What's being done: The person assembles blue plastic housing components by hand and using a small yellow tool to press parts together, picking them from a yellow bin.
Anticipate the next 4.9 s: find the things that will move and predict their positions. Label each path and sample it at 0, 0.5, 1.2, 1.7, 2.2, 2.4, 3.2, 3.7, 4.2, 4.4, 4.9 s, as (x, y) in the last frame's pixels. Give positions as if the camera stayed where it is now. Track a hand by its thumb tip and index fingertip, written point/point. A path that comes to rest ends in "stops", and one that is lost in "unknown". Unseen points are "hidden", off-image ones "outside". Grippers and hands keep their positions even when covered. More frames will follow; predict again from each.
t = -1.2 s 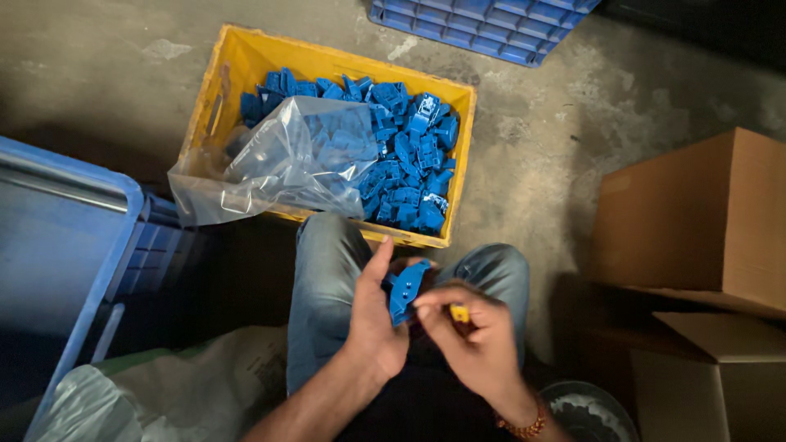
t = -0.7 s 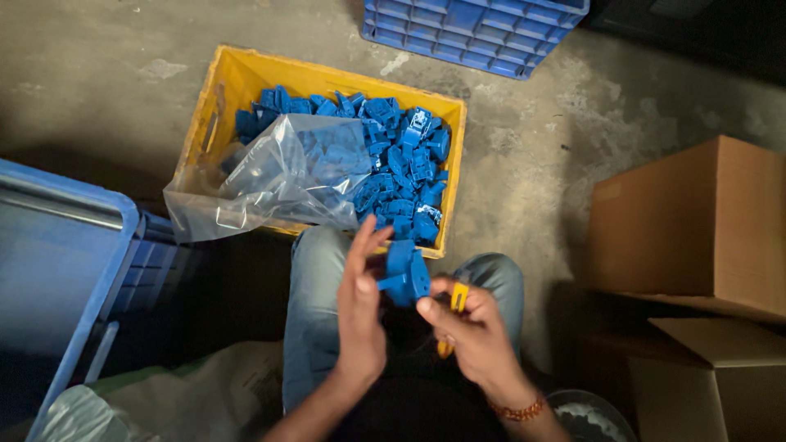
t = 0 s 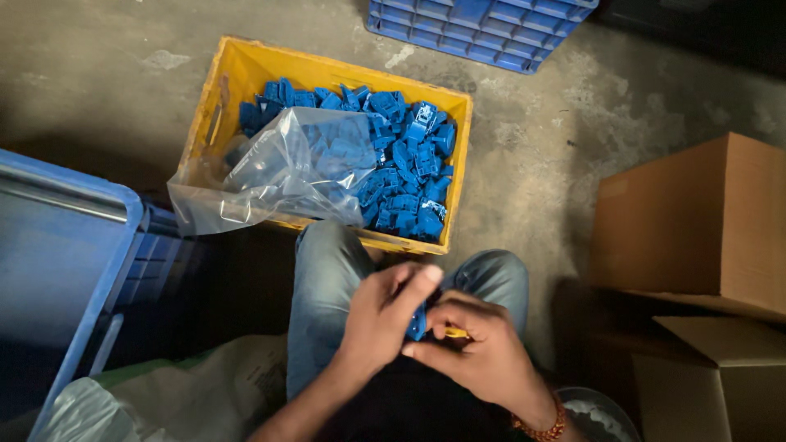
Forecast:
blue plastic housing: (416, 317) (400, 297) (405, 302) (405, 301) (403, 298) (401, 297) (413, 289) (404, 300) (409, 305) stops
yellow utility knife: (457, 333) (453, 318) (450, 325) (465, 326) (473, 348) (467, 353) (464, 322) (456, 310) (446, 314) (445, 318) (449, 312)
left hand: (425, 273)/(423, 298) (382, 249)/(412, 271) (376, 249)/(410, 275) (373, 248)/(408, 276) (369, 249)/(405, 271) (364, 250)/(401, 268) (404, 281)/(396, 261) (368, 287)/(400, 259) (369, 320)/(405, 269) (370, 327)/(404, 269) (363, 326)/(405, 269)
right hand: (413, 351)/(426, 329) (449, 316)/(445, 311) (402, 342)/(434, 318) (405, 341)/(435, 323) (416, 340)/(429, 313) (410, 347)/(434, 329) (440, 304)/(437, 295) (420, 322)/(435, 303) (396, 349)/(432, 305) (396, 345)/(430, 309) (394, 349)/(439, 310)

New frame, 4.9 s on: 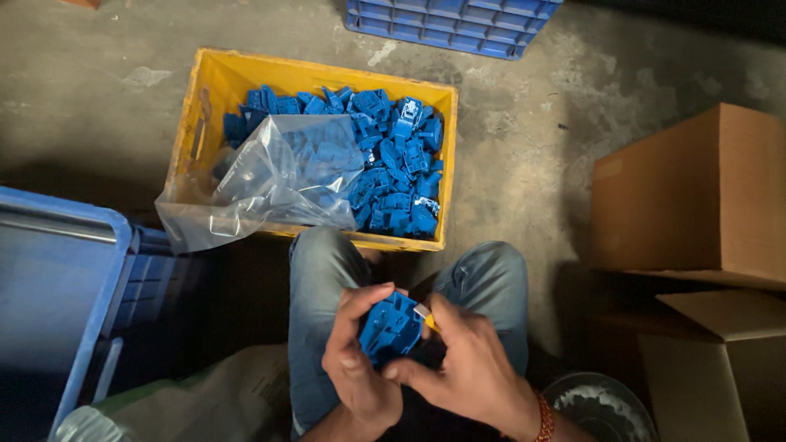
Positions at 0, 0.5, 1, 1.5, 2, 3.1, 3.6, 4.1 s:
blue plastic housing: (391, 328) (389, 329) (388, 327) (393, 330) (387, 313) (410, 292) (413, 282) (411, 277)
yellow utility knife: (437, 327) (440, 327) (452, 326) (460, 334) (449, 330) (460, 338) (451, 346) (450, 339)
left hand: (342, 356)/(386, 290) (335, 357)/(387, 291) (321, 339)/(387, 287) (341, 326)/(400, 294) (343, 267)/(392, 273) (381, 281)/(387, 310) (432, 318)/(415, 301) (419, 315)/(408, 304)
right hand: (385, 371)/(427, 325) (384, 371)/(428, 328) (406, 344)/(424, 330) (427, 321)/(422, 317) (419, 332)/(412, 308) (452, 285)/(447, 306) (445, 280)/(438, 304) (445, 277)/(436, 301)

